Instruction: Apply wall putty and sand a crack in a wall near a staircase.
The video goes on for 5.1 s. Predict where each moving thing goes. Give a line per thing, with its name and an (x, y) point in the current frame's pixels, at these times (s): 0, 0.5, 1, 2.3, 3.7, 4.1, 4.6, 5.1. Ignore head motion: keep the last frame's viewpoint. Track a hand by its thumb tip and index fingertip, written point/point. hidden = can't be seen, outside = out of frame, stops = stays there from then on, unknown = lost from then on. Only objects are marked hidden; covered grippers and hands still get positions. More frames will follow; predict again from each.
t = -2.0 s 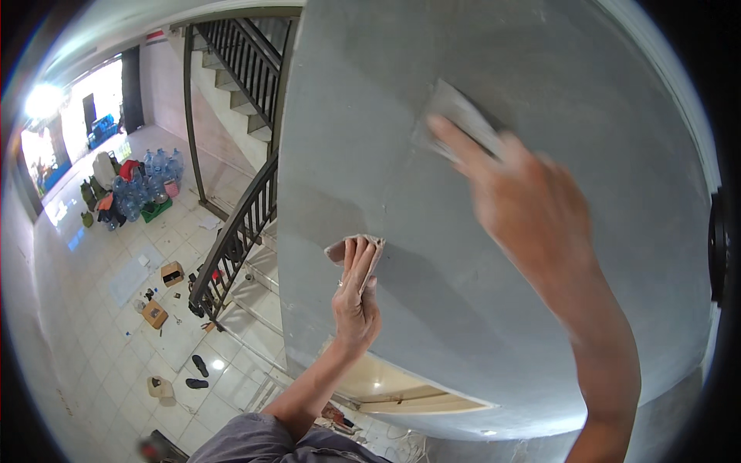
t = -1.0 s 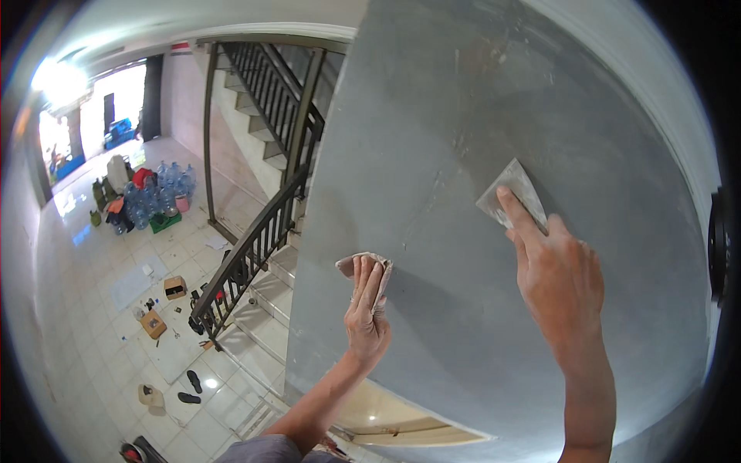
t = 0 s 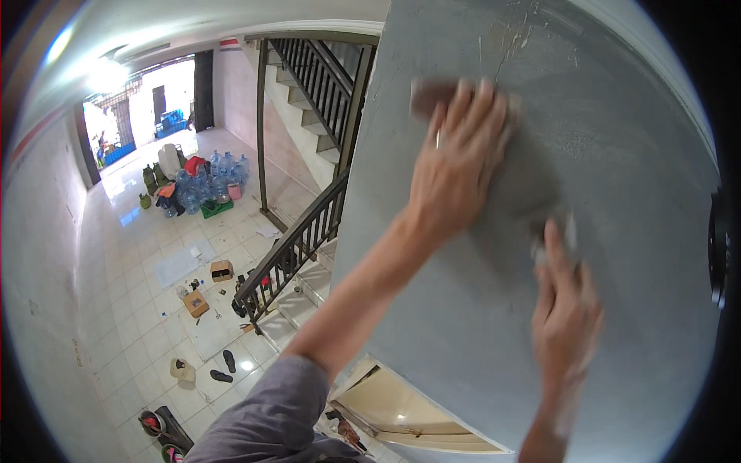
metal putty scraper: (553, 236) (525, 210) (538, 187) (502, 93) (677, 289) (564, 366) (551, 371) (604, 367)
folded reddish-brown sandpaper: (459, 102) (434, 196) (430, 192) (432, 63) (667, 183) (564, 296) (550, 296) (593, 297)
left hand: (490, 147)/(495, 100) (460, 226)/(467, 185) (460, 227)/(467, 185) (455, 102)/(462, 60) (648, 242)/(677, 224) (552, 323)/(588, 311) (541, 326)/(575, 307) (576, 333)/(604, 320)
right hand: (540, 271)/(547, 225) (535, 240)/(521, 197) (550, 214)/(529, 170) (513, 141)/(493, 97) (658, 309)/(682, 288) (553, 367)/(584, 354) (537, 372)/(571, 362) (587, 373)/(614, 362)

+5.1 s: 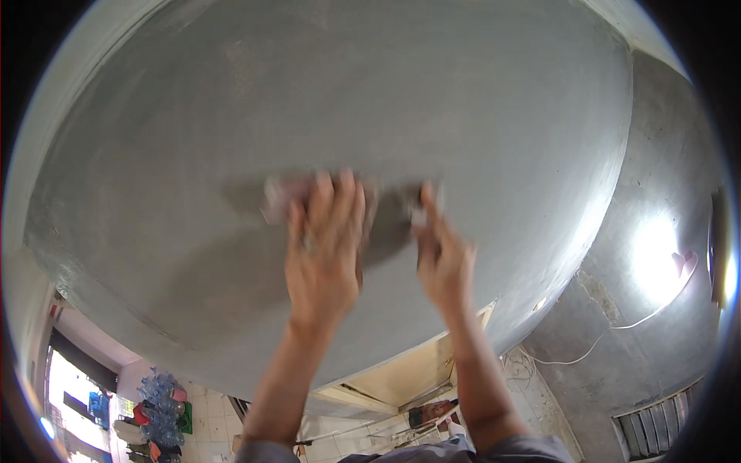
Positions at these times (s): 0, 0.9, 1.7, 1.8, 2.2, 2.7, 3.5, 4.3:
metal putty scraper: (425, 201) (414, 184) outside (324, 72) (316, 152) (371, 298) (264, 206) (175, 130)
folded reddish-brown sandpaper: (318, 198) (319, 185) (197, 36) (207, 107) (210, 177) (315, 313) (175, 238) hidden
left hand: (349, 232)/(355, 190) (364, 228)/(361, 189) (245, 64)/(229, 20) (276, 148)/(255, 98) (274, 207)/(250, 161) (352, 323)/(332, 296) (243, 256)/(213, 219) (157, 212)/(129, 174)
right hand: (420, 224)/(425, 188) (411, 217)/(410, 178) (322, 38)/(300, 1) (337, 116)/(316, 71) (334, 183)/(310, 136) (373, 307)/(364, 279) (280, 233)/(253, 194) (200, 171)/(176, 123)

